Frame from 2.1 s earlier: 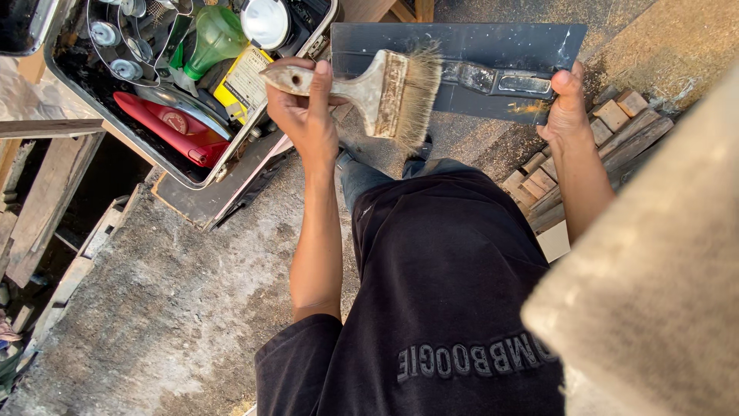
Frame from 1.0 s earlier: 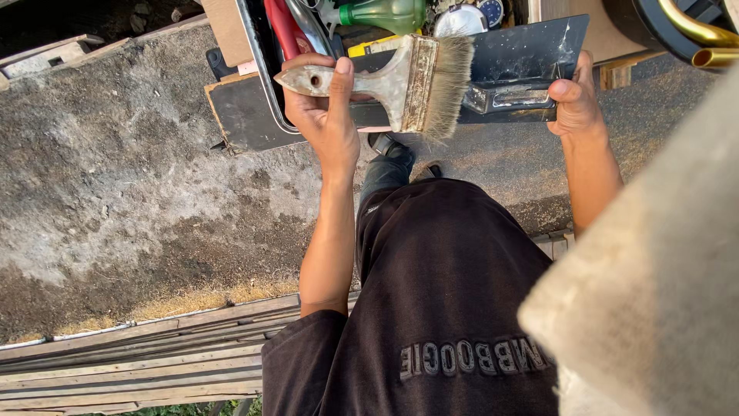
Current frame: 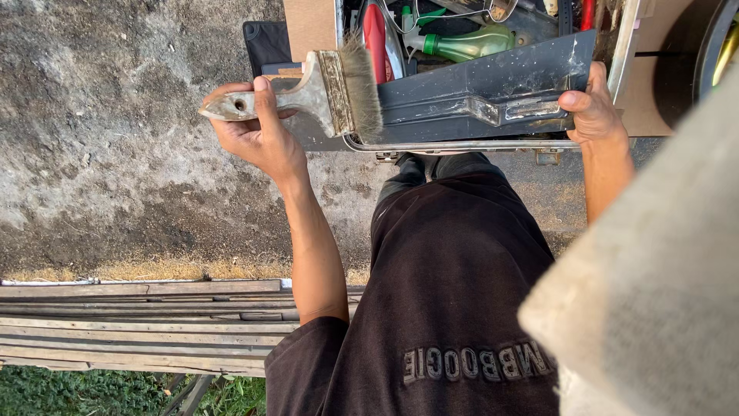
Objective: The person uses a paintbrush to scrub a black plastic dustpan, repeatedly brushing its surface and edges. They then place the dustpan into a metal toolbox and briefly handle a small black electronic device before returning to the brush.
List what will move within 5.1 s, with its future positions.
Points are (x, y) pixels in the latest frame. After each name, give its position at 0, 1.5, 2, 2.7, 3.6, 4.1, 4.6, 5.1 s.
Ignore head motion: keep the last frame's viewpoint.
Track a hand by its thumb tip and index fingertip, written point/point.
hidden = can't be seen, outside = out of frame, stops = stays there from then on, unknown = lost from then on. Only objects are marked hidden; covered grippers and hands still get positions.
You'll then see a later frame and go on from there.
wide paintbrush with worn white handle: (309, 96) (352, 85) (403, 87) (416, 93) (387, 162) (401, 160) (304, 132) (261, 102)
long black plastic panel (dustpan): (473, 98) (505, 82) (497, 76) (503, 70) (432, 56) (377, 61) (324, 56) (327, 43)
round white-faced gauge: (512, 118) (512, 118) (512, 118) (512, 118) (512, 118) (512, 118) (512, 118) (482, 102)
left hand: (259, 83)/(247, 88) (302, 87)/(293, 94) (353, 85)/(338, 86) (372, 89)/(358, 88) (379, 92)/(374, 86) (394, 98)/(376, 104) (302, 76)/(284, 48) (288, 44)/(281, 10)
right hand: (564, 97)/(545, 73) (593, 79)/(571, 59) (597, 71)/(570, 51) (610, 68)/(580, 46) (580, 57)/(511, 43) (501, 68)/(454, 63) (533, 82)/(532, 73) (461, 131)/(501, 72)

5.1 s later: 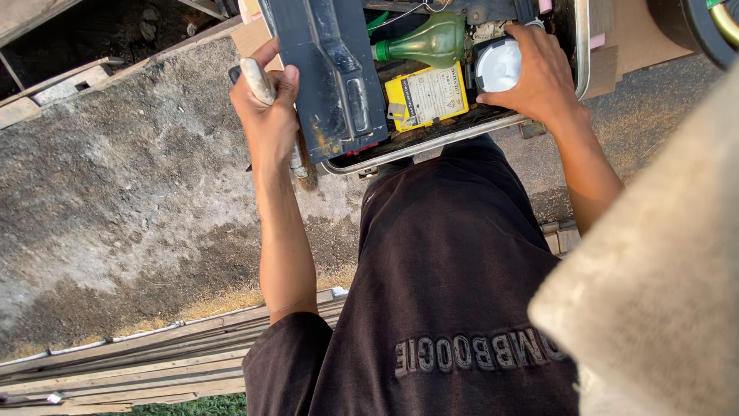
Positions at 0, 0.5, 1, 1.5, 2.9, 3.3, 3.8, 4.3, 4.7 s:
wide paintbrush with worn white handle: (283, 129) (332, 116) (328, 75) (297, 100) (283, 154) (308, 142) (331, 111) (331, 102) (337, 99)
long black plastic panel (dustpan): (329, 55) (389, 57) (389, 52) (354, 41) (312, 72) (345, 66) (379, 48) stops
metal wire holder with round cups: (410, 9) (410, 9) (410, 9) (410, 9) outside outside outside outside outside
round white-faced gauge: (499, 66) (496, 67) (489, 68) (482, 71) (498, 66) stops
left hand: (294, 68)/(279, 39) (363, 61)/(356, 33) (359, 51)/(358, 22) (315, 36)/(305, 4) (283, 98)/(271, 75) (321, 92)/(306, 72) (356, 63)/(342, 35) (352, 59)/(344, 35) (351, 69)/(346, 56)
right hand: (484, 99)/(512, 26) (486, 100)/(498, 31) (477, 105)/(487, 33) (470, 108)/(484, 33) outside outside outside outside outside

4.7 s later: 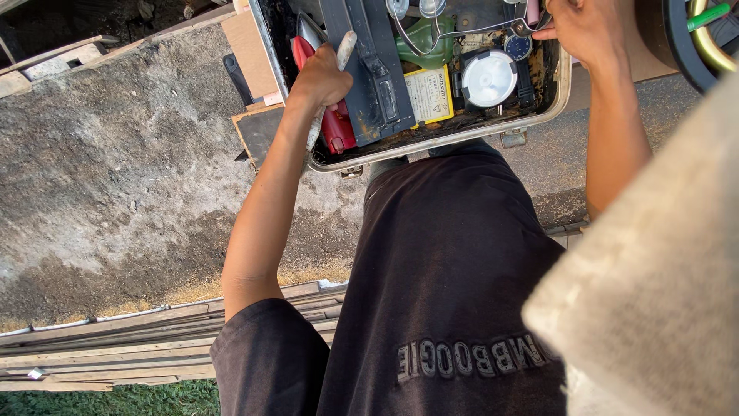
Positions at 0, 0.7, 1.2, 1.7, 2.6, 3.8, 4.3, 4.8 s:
wide paintbrush with worn white handle: (322, 104) (323, 120) (326, 119) (323, 116) (329, 72) (303, 93) (279, 136) (283, 151)
long black plastic panel (dustpan): (369, 60) (359, 47) (368, 48) (368, 45) (367, 63) (367, 63) (360, 62) (356, 62)
metal wire holder with round cups: (450, 16) (443, 16) (442, 16) (440, 16) (406, 4) (384, 2) outside outside
left hand: (337, 76)/(333, 63) (389, 91)/(372, 72) (389, 86)/(374, 78) (390, 85)/(369, 66) (354, 8)/outside (321, 34)/outside (282, 77)/(274, 45) (286, 82)/(292, 62)
right hand: outside (547, 4)/(534, 4) (544, 1)/outside (539, 3)/(528, 5) outside (470, 19)/(475, 5) (368, 115)/(388, 113) (405, 110)/(412, 93)

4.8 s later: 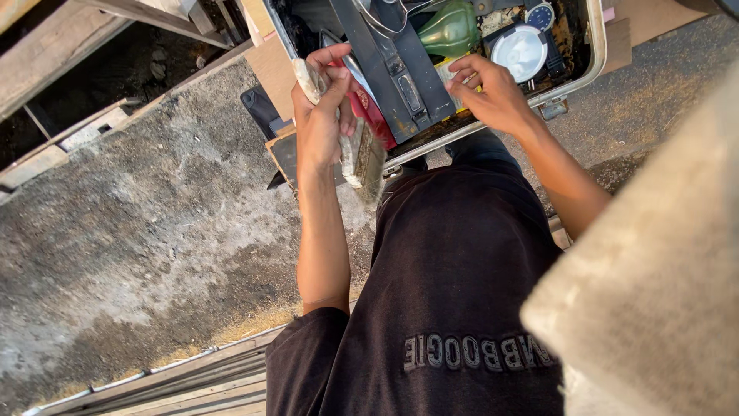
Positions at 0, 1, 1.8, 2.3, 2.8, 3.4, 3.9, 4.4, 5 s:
wide paintbrush with worn white handle: (346, 139) (589, 95) outside outside outside outside outside outside outside
left hand: (345, 70)/(348, 51) (579, 63)/(573, 64) outside outside outside outside outside outside outside
right hand: (450, 88)/(453, 71) (704, 143)/(702, 130) outside outside outside (706, 2)/outside outside (694, 11)/outside (724, 4)/outside

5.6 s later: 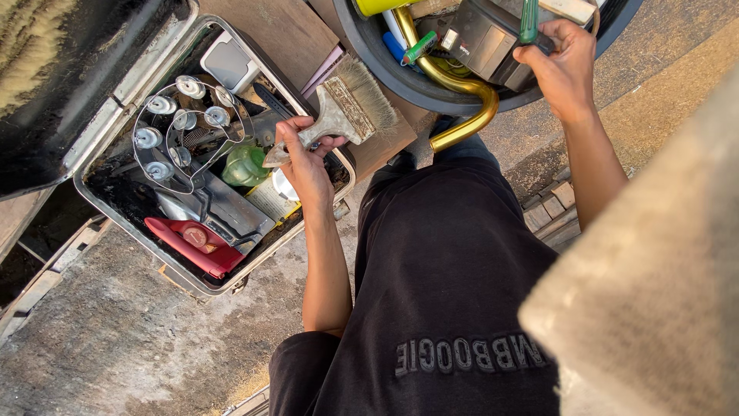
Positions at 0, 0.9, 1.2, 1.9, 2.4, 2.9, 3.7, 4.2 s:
wide paintbrush with worn white handle: (330, 119) (352, 138) (338, 197) (411, 238) (341, 254) (227, 262) (189, 256) (245, 264)
black Kodak camera: (494, 44) (544, 111) (503, 158) (495, 186) (429, 185) (350, 186) (299, 189) (277, 193)
left hand: (279, 129)/(308, 125) (318, 154)/(313, 144) (295, 225)/(286, 209) (362, 255)/(347, 244) (297, 278)/(282, 273) (192, 282)/(183, 286) (166, 283)/(150, 282) (214, 281)/(199, 269)
right hand: (519, 51)/(524, 39) (591, 109)/(549, 94) (547, 142)/(518, 130) (510, 164)/(483, 154) (439, 164)/(421, 155) (379, 159)/(366, 152) (333, 168)/(319, 169) (317, 176)/(314, 178)

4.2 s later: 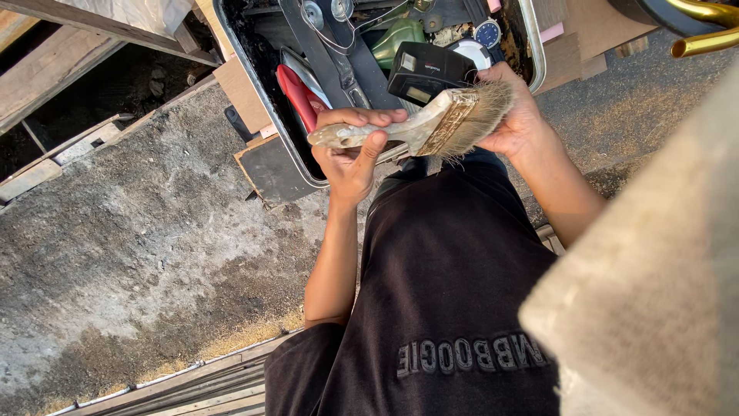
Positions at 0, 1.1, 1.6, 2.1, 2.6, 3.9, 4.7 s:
wide paintbrush with worn white handle: (418, 125) (345, 109) (405, 112) (347, 100) (440, 95) (444, 119) (387, 118)
black Kodak camera: (434, 76) (456, 97) (495, 118) (496, 113) (526, 94) (530, 93) (443, 82)
left hand: (376, 133)/(355, 120) (299, 118)/(279, 111) (353, 90)/(340, 82) (292, 91)/(283, 91) (388, 92)/(368, 91) (386, 127)/(368, 122) (335, 112)/(320, 106)
right hand: (482, 71)/(461, 80) (487, 86)/(467, 93) (490, 112)/(475, 88) (533, 113)/(518, 87) (558, 82)/(539, 73) (515, 97)/(501, 72) (469, 99)/(460, 79)

